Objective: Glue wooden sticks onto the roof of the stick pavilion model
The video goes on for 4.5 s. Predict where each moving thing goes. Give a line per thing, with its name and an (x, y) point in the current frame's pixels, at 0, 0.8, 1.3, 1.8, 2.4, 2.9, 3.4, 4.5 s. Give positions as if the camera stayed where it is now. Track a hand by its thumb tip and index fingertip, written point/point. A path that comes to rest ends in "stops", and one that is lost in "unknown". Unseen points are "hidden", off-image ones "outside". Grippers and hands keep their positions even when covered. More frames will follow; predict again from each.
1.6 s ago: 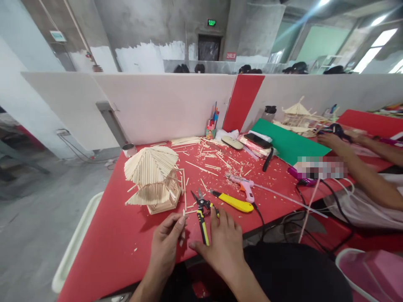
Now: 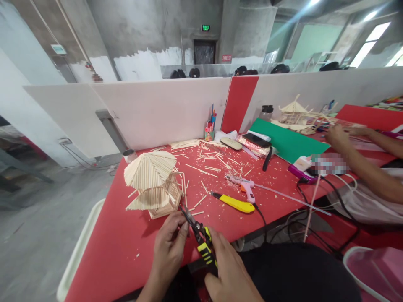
black and yellow pliers: (201, 237) (201, 239) (202, 241) (202, 242) (201, 204) (202, 201) stops
yellow utility knife: (235, 203) (235, 203) (235, 203) (235, 203) (235, 203) (229, 201) (209, 230) (253, 212)
left hand: (192, 223)/(193, 228) (188, 224)/(190, 234) (191, 224)/(194, 231) (191, 225)/(195, 231) (190, 217)/(191, 227) (188, 220)/(189, 231) (192, 220)/(192, 228) (186, 233)/(184, 244)
right hand: (217, 279)/(208, 231) (217, 284)/(210, 233) (214, 287)/(209, 236) (213, 293)/(207, 238) (206, 213)/(212, 197) (228, 208)/(229, 201) (219, 240)/(210, 220) (257, 227)/(251, 206)

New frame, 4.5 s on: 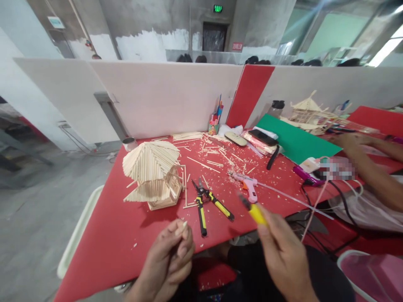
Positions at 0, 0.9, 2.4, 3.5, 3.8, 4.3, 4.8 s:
pink hot glue gun: (248, 183) (248, 183) (188, 192) (186, 188) (179, 189) (174, 191) (175, 191)
yellow utility knife: (256, 214) (251, 202) (204, 228) stops
short wooden stick: (184, 226) (182, 250) (169, 208) (164, 206) stops
left hand: (185, 234)/(182, 245) (185, 246)/(185, 264) (174, 210)/(173, 223) (162, 207)/(163, 215) (164, 207)/(163, 213) (167, 207)/(163, 212) (168, 208)/(163, 212)
right hand: (259, 230)/(254, 208) (246, 211)/(246, 195) (176, 205)/(184, 202) (175, 201)/(182, 198) (170, 202)/(178, 202) stops

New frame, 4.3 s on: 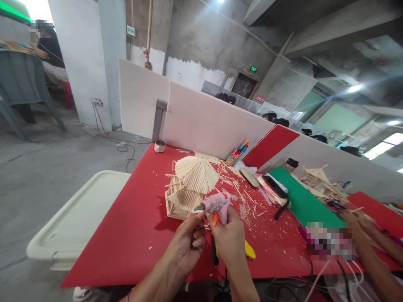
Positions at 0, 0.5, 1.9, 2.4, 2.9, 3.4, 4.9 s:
pink hot glue gun: (218, 203) (217, 203) (224, 203) (253, 207) (244, 209) (237, 206) (238, 209)
left hand: (202, 214)/(200, 218) (202, 215)/(200, 218) (206, 212)/(200, 218) (207, 213)/(200, 219) (207, 216)/(202, 221) (208, 215)/(203, 222) (213, 217)/(205, 221)
right hand: (210, 211)/(214, 217) (209, 212)/(212, 215) (216, 211)/(220, 216) (241, 220)/(247, 222) (236, 220)/(246, 218) (241, 218)/(246, 212) (244, 221)/(248, 214)

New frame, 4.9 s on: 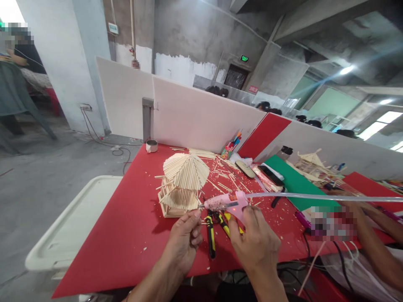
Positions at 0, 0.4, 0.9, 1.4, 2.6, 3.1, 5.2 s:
pink hot glue gun: (229, 203) (228, 203) (221, 193) (206, 194) (204, 196) (204, 196) (224, 222)
right hand: (235, 215)/(239, 207) (235, 214)/(239, 208) (211, 205)/(216, 204) (201, 207)/(204, 208) (197, 206)/(202, 207) (198, 207)/(203, 208) (234, 237)/(234, 226)

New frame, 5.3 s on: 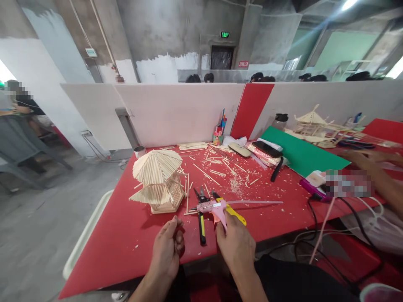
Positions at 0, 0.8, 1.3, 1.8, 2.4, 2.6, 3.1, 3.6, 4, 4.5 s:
pink hot glue gun: (216, 209) (201, 207) (210, 210) stops
short wooden stick: (176, 217) (173, 207) (171, 199) (168, 199) stops
left hand: (179, 216)/(179, 225) (166, 213)/(168, 210) (165, 205)/(166, 208) (165, 203)/(166, 208) (165, 205)/(165, 210) stops
right hand: (223, 222)/(224, 211) (196, 217)/(193, 204) (174, 206)/(172, 196) (172, 206)/(169, 198) (174, 206)/(167, 200) stops

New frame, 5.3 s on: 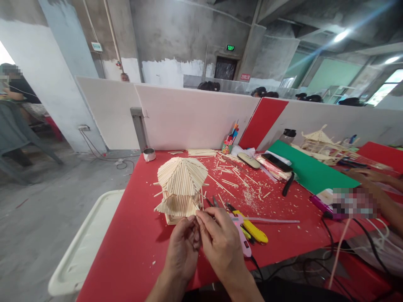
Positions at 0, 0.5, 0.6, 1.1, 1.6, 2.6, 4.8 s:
left hand: (195, 217)/(192, 223) (195, 217)/(192, 224) (196, 217)/(192, 224) (195, 217)/(192, 223) (195, 216)/(192, 223) (195, 219)/(191, 225) (190, 219)/(186, 232)
right hand: (206, 219)/(197, 211) (205, 219)/(197, 211) (205, 219)/(197, 211) (205, 219)/(197, 211) (205, 219)/(197, 211) (203, 220)/(196, 212) (201, 189)/(203, 185)

